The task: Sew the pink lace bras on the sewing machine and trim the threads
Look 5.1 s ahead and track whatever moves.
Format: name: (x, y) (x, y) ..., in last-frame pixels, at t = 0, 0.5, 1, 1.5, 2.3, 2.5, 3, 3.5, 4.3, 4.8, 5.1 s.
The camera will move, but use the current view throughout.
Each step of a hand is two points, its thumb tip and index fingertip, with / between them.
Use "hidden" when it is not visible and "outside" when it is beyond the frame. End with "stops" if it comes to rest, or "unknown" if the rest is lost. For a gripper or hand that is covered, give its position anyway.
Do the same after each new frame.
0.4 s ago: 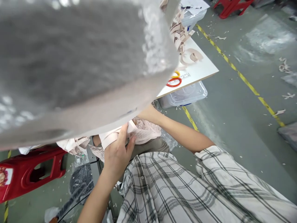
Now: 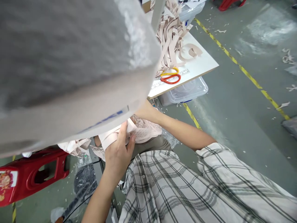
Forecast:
pink lace bra: (132, 131) (132, 130) (136, 129) (134, 130) (143, 133) (148, 134) (141, 140) (136, 143) (134, 144) stops
left hand: (133, 136)/(124, 121) (132, 139)/(123, 123) (132, 139)/(121, 123) (131, 140)/(115, 123) (156, 162)/(140, 140) (139, 159)/(141, 150) (133, 160)/(136, 164) (130, 161)/(134, 169) (129, 163)/(132, 168) stops
right hand: (121, 102)/(120, 103) (133, 102)/(133, 102) (138, 112)/(138, 113) (140, 118)/(139, 120) (146, 133)/(142, 134) (148, 139)/(146, 142) (145, 156)/(146, 155) (142, 160)/(142, 159) (139, 163)/(139, 162) (138, 162)/(139, 162) (136, 162)/(137, 160)

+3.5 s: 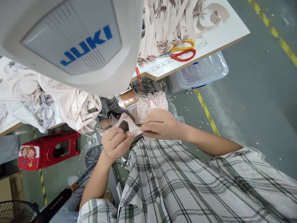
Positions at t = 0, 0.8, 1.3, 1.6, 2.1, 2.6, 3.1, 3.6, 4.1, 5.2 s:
pink lace bra: (137, 118) (134, 118) (134, 118) (133, 118) (140, 119) (150, 113) (136, 119) (135, 116) (135, 118) (190, 115)
right hand: (141, 132)/(141, 132) (139, 135)/(138, 134) (137, 134)/(138, 134) (136, 134)/(137, 133) (152, 134)/(147, 135) (211, 82)/(225, 78) (128, 129)/(125, 121) (120, 131)/(121, 127) (119, 133)/(119, 130) (171, 105)/(174, 111)

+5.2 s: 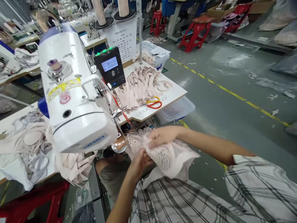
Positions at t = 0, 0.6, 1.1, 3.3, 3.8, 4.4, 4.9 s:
pink lace bra: (167, 156) (152, 149) (158, 160) (129, 160) (129, 158) (130, 155) (132, 154)
left hand: (143, 149)/(150, 150) (154, 149)/(151, 154) (152, 151)/(158, 145) (120, 152)/(124, 146) (119, 148)/(122, 145) (119, 150)/(122, 145) (119, 152)/(121, 147)
right hand: (149, 151)/(155, 154) (130, 99)/(131, 96) unknown

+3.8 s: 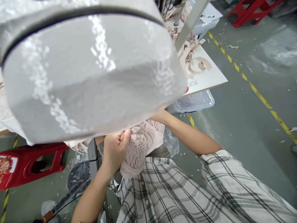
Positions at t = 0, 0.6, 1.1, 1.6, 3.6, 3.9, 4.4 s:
pink lace bra: (140, 144) (142, 140) (143, 139) (142, 140) (147, 132) stops
left hand: (130, 130)/(133, 126) (129, 131)/(132, 126) (128, 134)/(131, 129) (125, 135)/(129, 129) (141, 136)/(138, 122) stops

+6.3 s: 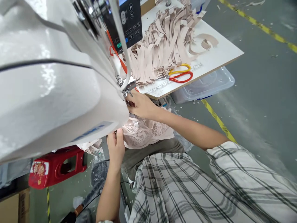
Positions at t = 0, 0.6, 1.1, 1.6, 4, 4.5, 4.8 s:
pink lace bra: (143, 133) (139, 139) (135, 148) (145, 150) (184, 131) (172, 140) (165, 146)
left hand: (119, 128)/(118, 123) (122, 129)/(122, 130) (117, 148)/(119, 153) (178, 173)/(167, 175) unknown
right hand: (125, 106)/(123, 106) (124, 111)/(127, 111) (148, 179)/(139, 178) unknown

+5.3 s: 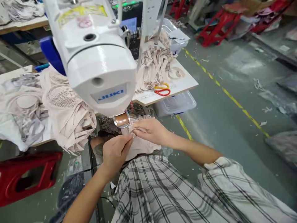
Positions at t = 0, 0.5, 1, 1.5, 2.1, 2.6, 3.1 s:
pink lace bra: (139, 142) (137, 143) (135, 138) (133, 133) (129, 131) (134, 127) (137, 125)
pink bra strap: (127, 130) (133, 133) (132, 123) (127, 117) hidden hidden hidden
left hand: (129, 139)/(131, 137) (129, 136)/(131, 134) (125, 128)/(125, 127) (115, 127)/(121, 121) (116, 126)/(121, 120) (119, 125)/(121, 118) (121, 123)/(122, 118)
right hand: (134, 129)/(132, 131) (135, 135)/(133, 137) (129, 124)/(128, 126) (125, 118)/(127, 119) (130, 122)/(126, 113) (127, 112)/(119, 110) (127, 112)/(120, 109)

